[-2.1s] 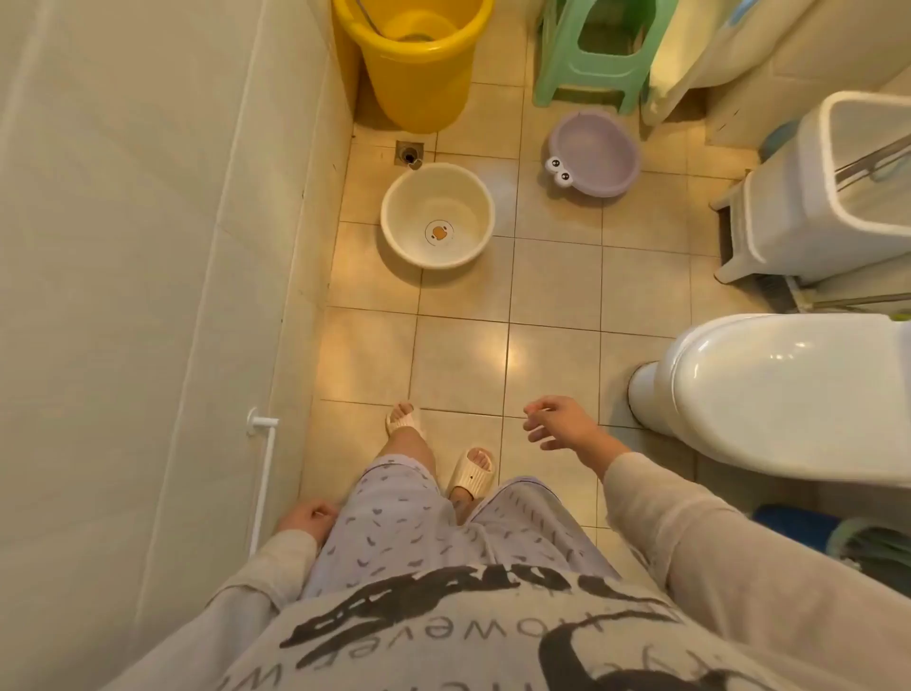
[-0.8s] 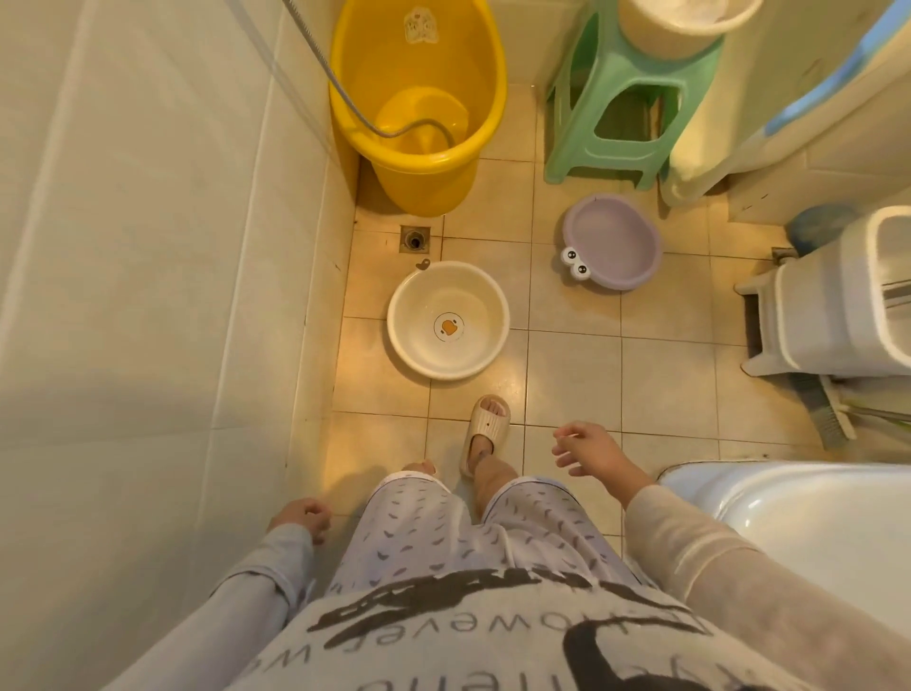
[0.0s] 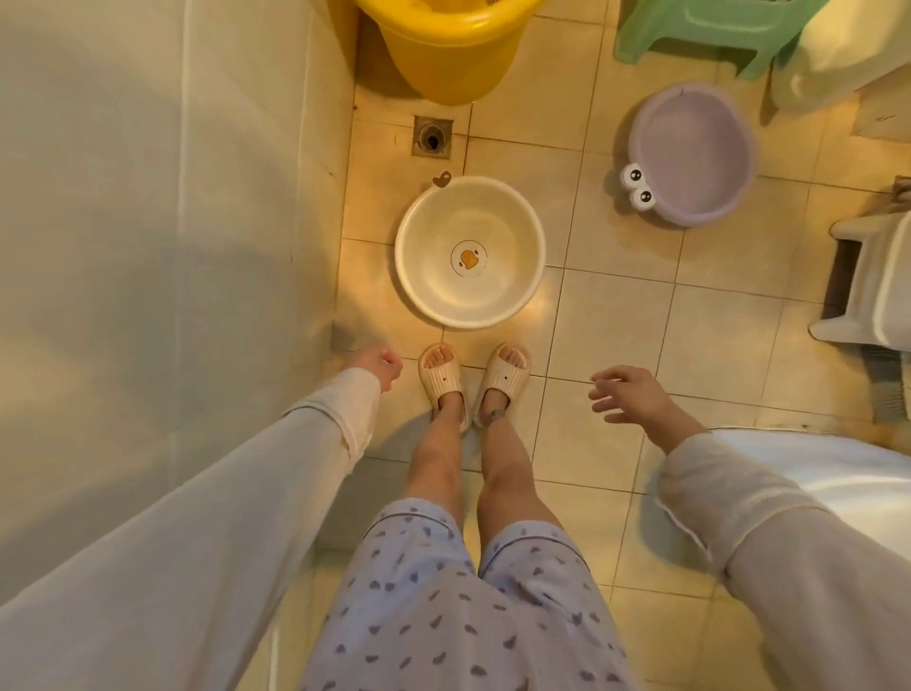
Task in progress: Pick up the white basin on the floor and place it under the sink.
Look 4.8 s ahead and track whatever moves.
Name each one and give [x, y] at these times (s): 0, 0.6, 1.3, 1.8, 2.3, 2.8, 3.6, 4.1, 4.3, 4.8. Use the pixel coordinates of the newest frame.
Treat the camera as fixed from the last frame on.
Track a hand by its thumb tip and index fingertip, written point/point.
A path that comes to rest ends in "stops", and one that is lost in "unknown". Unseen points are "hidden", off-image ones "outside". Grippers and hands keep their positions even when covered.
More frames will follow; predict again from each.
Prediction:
white basin with duck print: [470, 252] [470, 252] [479, 284] [489, 351] [559, 362] [668, 396] outside outside outside outside
left hand: [395, 366]/[404, 369] [406, 281]/[395, 278] [399, 302]/[394, 302] [343, 357]/[336, 364] [382, 347]/[370, 329] [519, 274]/[522, 251] [683, 665]/[704, 664] outside outside outside
right hand: [600, 384]/[592, 382] [544, 273]/[552, 266] [559, 309]/[567, 300] [630, 385]/[631, 362] [721, 409]/[713, 374] [774, 538]/[796, 500] outside outside outside outside

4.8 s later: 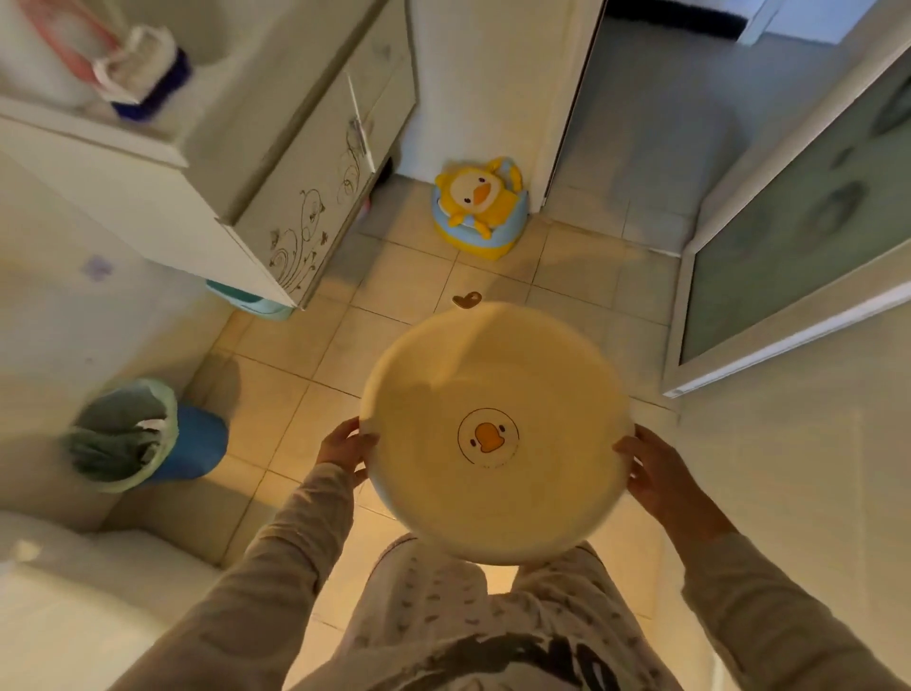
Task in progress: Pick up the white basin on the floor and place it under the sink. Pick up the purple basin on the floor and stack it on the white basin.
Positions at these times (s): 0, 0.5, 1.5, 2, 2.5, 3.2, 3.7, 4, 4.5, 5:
white basin with duck print: [495, 432] [529, 330] [496, 206] [471, 198] [472, 227] [390, 275] [361, 269] [363, 277] stops
left hand: [373, 438]/[369, 418] [425, 324]/[419, 313] [432, 229]/[421, 237] [430, 227]/[420, 242] [459, 258]/[457, 271] [390, 307]/[391, 309] [366, 298]/[363, 307] [406, 287]/[408, 294] [495, 255]/[496, 255] [467, 233]/[465, 242]
right hand: [613, 448]/[609, 423] [638, 328]/[631, 310] [563, 134]/[551, 133] [515, 124]/[502, 125] [492, 162]/[480, 169] [412, 234]/[407, 230] [387, 229]/[383, 222] [434, 221]/[434, 225] [540, 154]/[536, 162] [506, 123]/[501, 133]

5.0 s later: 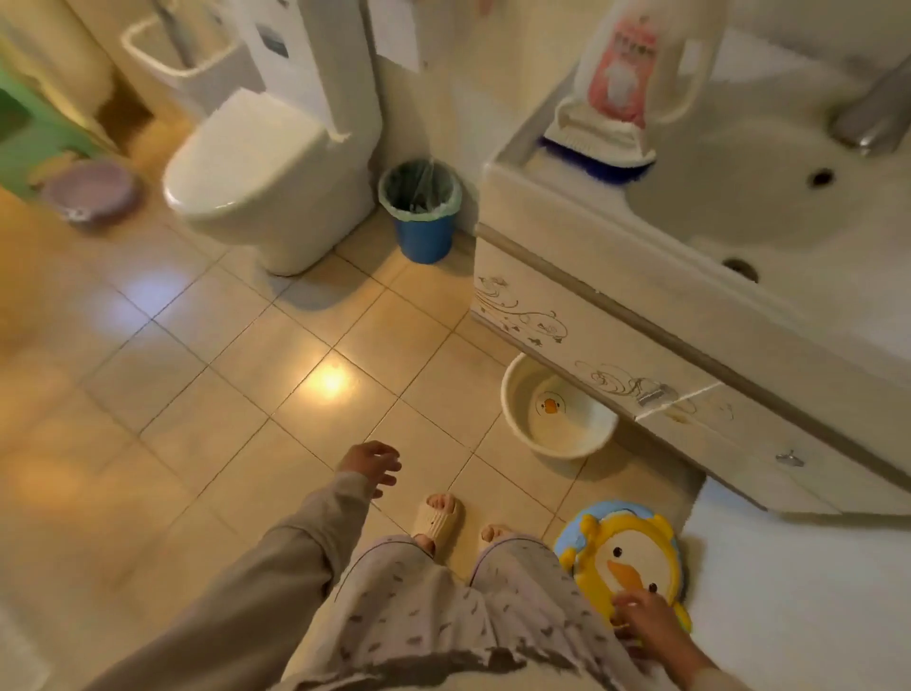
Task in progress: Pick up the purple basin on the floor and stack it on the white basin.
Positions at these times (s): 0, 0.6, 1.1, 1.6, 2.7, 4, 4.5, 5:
left hand: [391, 461]/[397, 462] outside [226, 651]/[238, 643] [98, 510]/[111, 504] outside outside outside outside/[6, 182]
right hand: [619, 611]/[611, 600] [495, 458]/[487, 458] [413, 432]/[411, 437] [326, 384]/[327, 390] [115, 207]/[115, 214] outside outside [99, 167]/[101, 170]

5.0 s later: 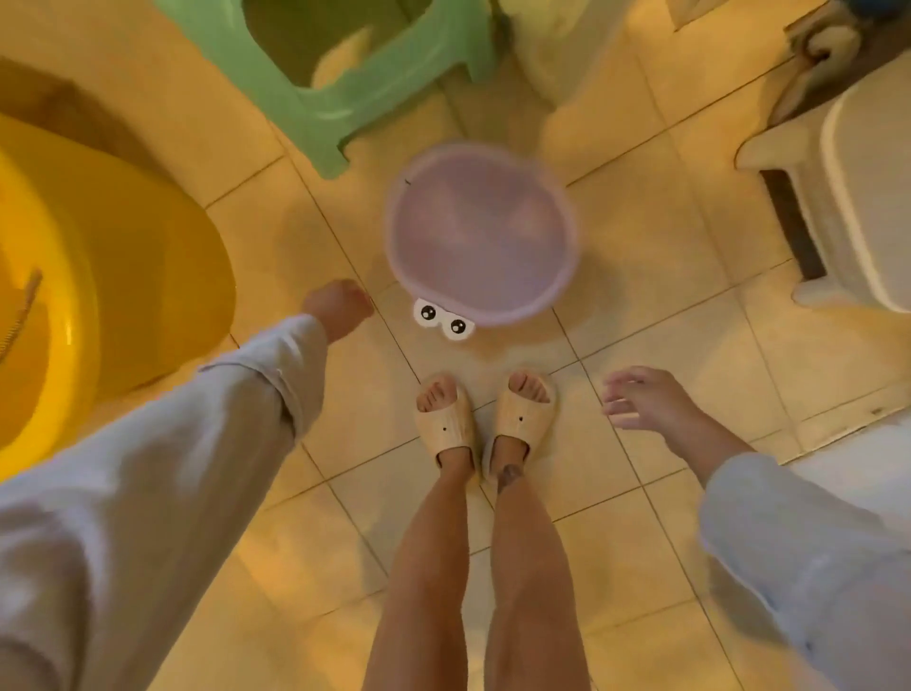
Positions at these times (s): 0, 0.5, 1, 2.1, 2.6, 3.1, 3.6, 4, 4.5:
purple basin with cartoon eyes: [483, 234] [483, 229] [516, 353] hidden outside outside outside outside outside
left hand: [364, 302]/[365, 309] [394, 247]/[381, 238] [320, 397]/[334, 382] unknown
right hand: [611, 393]/[602, 384] [559, 294]/[568, 277] [704, 437]/[698, 389] unknown

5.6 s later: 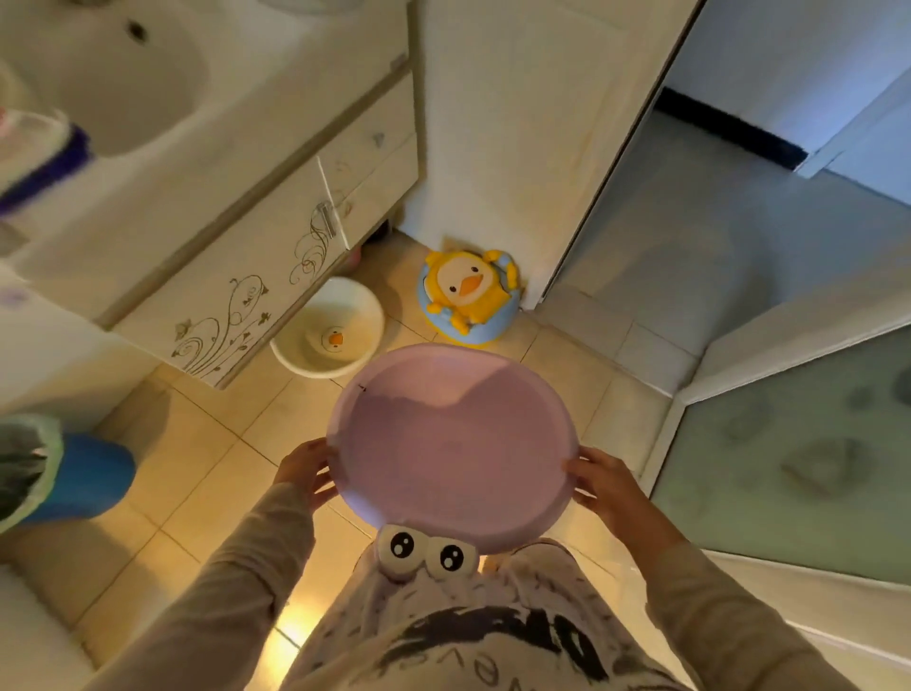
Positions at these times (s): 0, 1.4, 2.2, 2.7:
purple basin with cartoon eyes: [453, 447] [419, 339] [328, 324] [326, 324]
left hand: [337, 452]/[340, 443] [382, 397]/[377, 406] [311, 369]/[306, 377] [307, 365]/[293, 374]
right hand: [562, 464]/[559, 447] [464, 290]/[458, 290] [359, 294]/[362, 287] [363, 293]/[366, 286]

